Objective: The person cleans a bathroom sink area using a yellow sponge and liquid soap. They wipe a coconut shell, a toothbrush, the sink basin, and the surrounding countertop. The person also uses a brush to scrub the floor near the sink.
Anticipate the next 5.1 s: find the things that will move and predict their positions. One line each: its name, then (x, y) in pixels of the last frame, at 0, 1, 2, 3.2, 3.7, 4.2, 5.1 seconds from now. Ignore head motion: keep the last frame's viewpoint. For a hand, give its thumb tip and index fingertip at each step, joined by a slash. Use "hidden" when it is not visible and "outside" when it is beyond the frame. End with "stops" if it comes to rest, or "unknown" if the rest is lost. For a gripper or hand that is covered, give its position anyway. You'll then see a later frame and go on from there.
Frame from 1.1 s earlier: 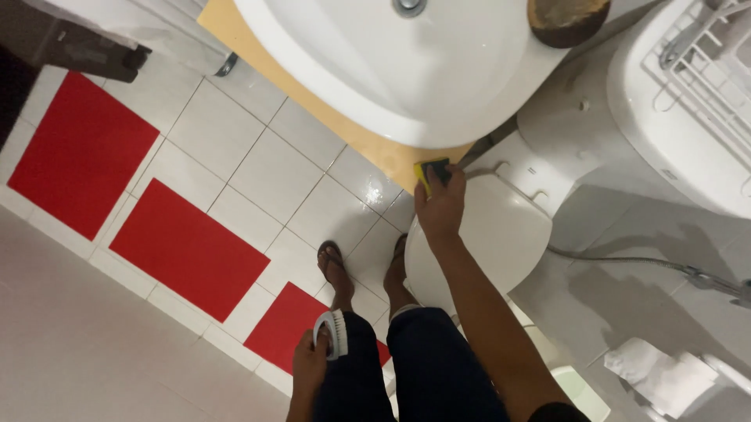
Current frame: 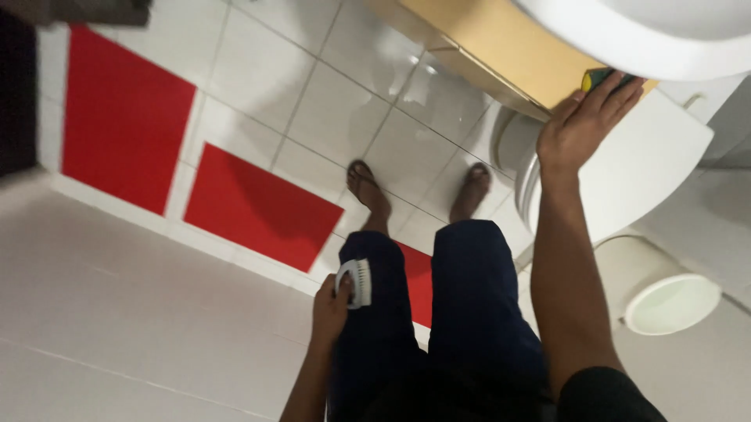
yellow and green sponge: (600, 81) hidden outside hidden outside outside outside
white scrub brush with handle: (354, 282) (204, 195) (163, 130) (107, 114) (115, 123) (155, 106) (150, 49)
left hand: (347, 278)/(349, 289) (196, 184)/(193, 201) (157, 118)/(144, 137) (109, 98)/(94, 115) (121, 110)/(101, 118) (139, 93)/(150, 90) (140, 33)/(145, 57)
right hand: (584, 92)/(624, 70) outside outside unknown

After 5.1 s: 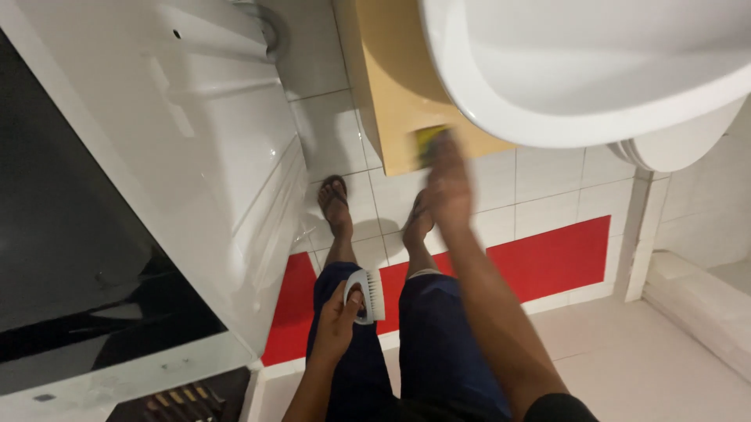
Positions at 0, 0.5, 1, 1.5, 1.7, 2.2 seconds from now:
yellow and green sponge: (433, 145) (390, 177) (416, 157) (532, 140) (462, 158) (502, 244)
white scrub brush with handle: (365, 295) (360, 271) (390, 210) (409, 169) (406, 162) (493, 188)
left hand: (358, 293)/(364, 301) (356, 274)/(355, 259) (389, 216)/(384, 211) (403, 174)/(402, 148) (403, 166)/(400, 145) (500, 191)/(486, 178)
right hand: (437, 169)/(427, 155) (398, 195)/(392, 173) (419, 177)/(415, 159) (521, 144)/(526, 131) (459, 172)/(453, 163) (533, 235)/(495, 228)

